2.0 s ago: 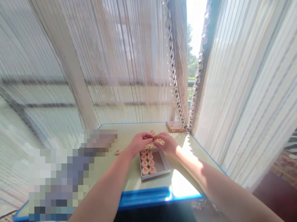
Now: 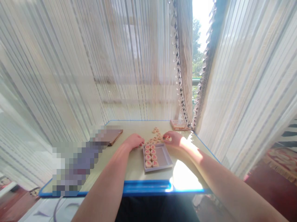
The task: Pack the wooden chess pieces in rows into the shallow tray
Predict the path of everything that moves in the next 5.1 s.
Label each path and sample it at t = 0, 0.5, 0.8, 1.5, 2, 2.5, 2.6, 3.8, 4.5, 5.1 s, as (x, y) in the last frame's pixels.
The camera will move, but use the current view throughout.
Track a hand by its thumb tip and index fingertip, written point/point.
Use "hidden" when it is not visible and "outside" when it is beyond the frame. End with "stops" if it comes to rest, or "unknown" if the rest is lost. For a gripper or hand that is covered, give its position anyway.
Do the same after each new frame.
wooden chess piece with black character: (165, 138) (168, 137) (167, 137) (166, 138) (165, 138) (164, 137) (164, 138) (161, 148) (162, 146) (162, 146)
left hand: (144, 142)/(144, 145) (139, 137)/(135, 137) (140, 136)/(141, 130) (144, 140)/(142, 139) (145, 142)/(143, 140) (145, 141)/(143, 140) (145, 141)/(143, 139) (146, 141)/(144, 139) (145, 138)/(146, 133) (143, 138)/(148, 137)
right hand: (164, 140)/(163, 138) (169, 136)/(169, 136) (167, 137)/(167, 137) (167, 138)/(167, 137) (165, 139)/(165, 137) (164, 138)/(163, 137) (164, 138)/(163, 137) (162, 150)/(159, 149) stops

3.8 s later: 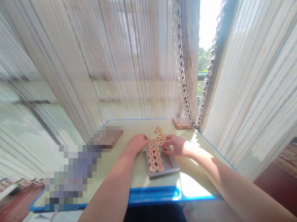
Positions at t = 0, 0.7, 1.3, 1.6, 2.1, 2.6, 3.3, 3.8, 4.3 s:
left hand: (148, 141)/(147, 139) (147, 138)/(148, 132) (145, 138)/(151, 136) (146, 137)/(151, 135) (145, 137)/(151, 136) (146, 138)/(152, 137) (147, 138)/(152, 138) (154, 138)/(156, 134) (161, 139)/(161, 135)
right hand: (166, 151)/(163, 149) (166, 149)/(165, 148) (167, 149)/(165, 148) (165, 146)/(161, 144) (165, 135)/(161, 139) (163, 138)/(159, 140) (164, 136)/(161, 141) (165, 137)/(160, 137) (165, 138)/(164, 139)

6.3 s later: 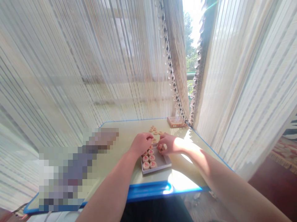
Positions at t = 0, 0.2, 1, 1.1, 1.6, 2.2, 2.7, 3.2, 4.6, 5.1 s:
wooden chess piece with black character: hidden hidden hidden hidden hidden (159, 137) (161, 134) (156, 129) (160, 144) (159, 145)
left hand: (150, 140)/(154, 139) (150, 139)/(153, 139) (139, 142)/(145, 137) (140, 142)/(145, 137) (146, 139)/(146, 137) (144, 137)/(147, 136) (144, 136)/(146, 134) (155, 132)/(156, 130) (150, 143)/(159, 145) (146, 138)/(151, 138)

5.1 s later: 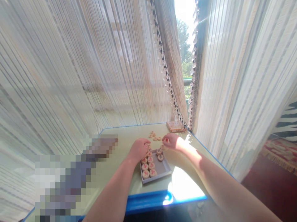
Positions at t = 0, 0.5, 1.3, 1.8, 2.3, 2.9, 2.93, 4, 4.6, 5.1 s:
wooden chess piece with black character: hidden (163, 145) (160, 150) (161, 156) (161, 154) (161, 156) stops
left hand: (146, 145)/(151, 144) (145, 145)/(149, 145) (156, 149)/(158, 146) (159, 155)/(158, 146) (159, 158)/(158, 146) (152, 151)/(157, 145) (151, 150)/(157, 145) (142, 139)/(148, 143) (143, 140)/(144, 144) (149, 142)/(147, 142)
right hand: (165, 143)/(163, 143) (168, 145)/(164, 142) (165, 151)/(162, 148) (164, 159)/(160, 155) (164, 158)/(159, 156) (168, 143)/(164, 142) (170, 140)/(165, 139) (164, 142)/(162, 143) (161, 142)/(160, 138) (161, 141)/(159, 139)

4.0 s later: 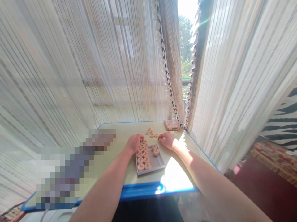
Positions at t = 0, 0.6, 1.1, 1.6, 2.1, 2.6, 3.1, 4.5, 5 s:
wooden chess piece with black character: hidden hidden hidden hidden (144, 135) (153, 135) (154, 136) (154, 136) (156, 158)
left hand: (139, 135)/(144, 140) (139, 136)/(141, 140) (145, 138)/(143, 139) (143, 141)/(140, 139) (143, 135)/(142, 132) (152, 134)/(151, 134) (153, 137)/(152, 137) (153, 134)/(153, 138) (151, 128)/(149, 132)
right hand: (160, 139)/(158, 140) (157, 139)/(157, 135) (157, 138)/(155, 136) (158, 139)/(156, 135) (159, 139)/(154, 138) (158, 138)/(154, 136) (155, 136)/(154, 135) (154, 139)/(153, 134) (157, 159)/(156, 158)

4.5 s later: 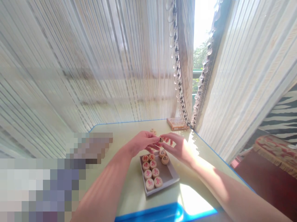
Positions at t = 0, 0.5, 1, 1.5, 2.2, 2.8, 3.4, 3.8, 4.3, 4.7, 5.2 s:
wooden chess piece with black character: (161, 139) (167, 168) (167, 168) (170, 171) (168, 168) (168, 165) stops
left hand: (162, 138)/(161, 143) (159, 131)/(155, 135) (152, 154)/(150, 156) (149, 147)/(148, 152) (148, 147)/(148, 155) (151, 148)/(148, 157) (148, 147)/(146, 156) (136, 143)/(140, 153) (132, 140)/(138, 148) (148, 129)/(148, 130) (149, 132)/(152, 133)
right hand: (162, 144)/(160, 137) (169, 171)/(167, 169) (172, 170)/(166, 168) (171, 173)/(170, 170) (171, 173)/(168, 169) (173, 161)/(170, 160) (171, 167)/(168, 164) (172, 164)/(168, 160) (167, 135)/(164, 133) (164, 139)/(161, 136) (166, 143)/(161, 140)

